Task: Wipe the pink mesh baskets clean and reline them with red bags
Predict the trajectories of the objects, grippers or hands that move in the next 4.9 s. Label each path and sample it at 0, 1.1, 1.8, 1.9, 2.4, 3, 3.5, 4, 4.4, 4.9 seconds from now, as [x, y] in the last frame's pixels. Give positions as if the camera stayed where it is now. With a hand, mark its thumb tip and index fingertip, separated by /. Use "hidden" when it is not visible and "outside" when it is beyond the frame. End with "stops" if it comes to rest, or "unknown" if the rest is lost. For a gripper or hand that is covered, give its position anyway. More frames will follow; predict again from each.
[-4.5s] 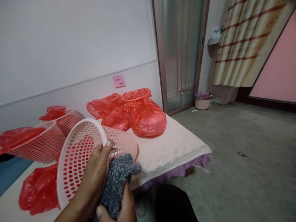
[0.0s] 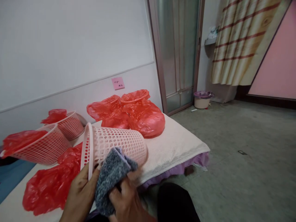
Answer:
pink mesh basket: [112, 151] [107, 159] [104, 161] [103, 164] [98, 168] [100, 164] [101, 170] [98, 170] [99, 162] [100, 164]
grey speckled cloth: [112, 177] [130, 161] [125, 168] [131, 163] [146, 158] [130, 160] [140, 156] [128, 161] [107, 184] [131, 163]
left hand: [106, 165]/[105, 161] [99, 151]/[106, 148] [106, 153]/[111, 151] [113, 166]/[115, 157] [101, 215]/[117, 195] [100, 181]/[95, 171] [91, 170]/[94, 168] [86, 158]/[96, 153] [82, 153]/[91, 150] [109, 180]/[113, 164]
right hand: [115, 199]/[107, 178] [123, 176]/[124, 161] [121, 185]/[119, 167] [126, 178]/[125, 163] [137, 160]/[138, 148] [124, 180]/[124, 161] [136, 159]/[136, 150] [124, 175]/[124, 160] [98, 216]/[106, 186] [125, 176]/[127, 161]

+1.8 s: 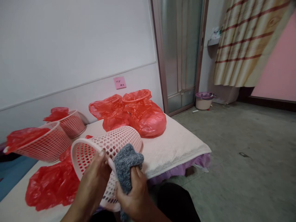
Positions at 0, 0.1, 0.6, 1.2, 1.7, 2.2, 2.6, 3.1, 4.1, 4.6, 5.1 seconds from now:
pink mesh basket: [106, 159] [106, 161] [101, 166] [103, 162] [103, 168] [101, 168] [102, 159] [103, 161] [103, 160] [103, 167] [103, 157]
grey speckled cloth: [127, 166] [133, 161] [148, 157] [131, 159] [142, 155] [130, 159] [109, 182] [133, 162] [112, 179] [136, 159] [138, 156]
left hand: [109, 151]/[114, 149] [116, 164]/[118, 155] [102, 212]/[119, 193] [103, 178]/[98, 169] [94, 167]/[97, 165] [89, 156]/[98, 151] [85, 150]/[94, 148] [111, 177]/[116, 162] [102, 169]/[100, 164] [94, 157]/[99, 152] [98, 150]/[104, 145]
right hand: [123, 183]/[121, 165] [128, 176]/[127, 162] [139, 159]/[140, 147] [125, 178]/[126, 160] [137, 158]/[138, 149] [126, 174]/[126, 159] [100, 212]/[108, 183] [127, 175]/[129, 159] [107, 201]/[107, 176] [130, 166]/[132, 154] unknown

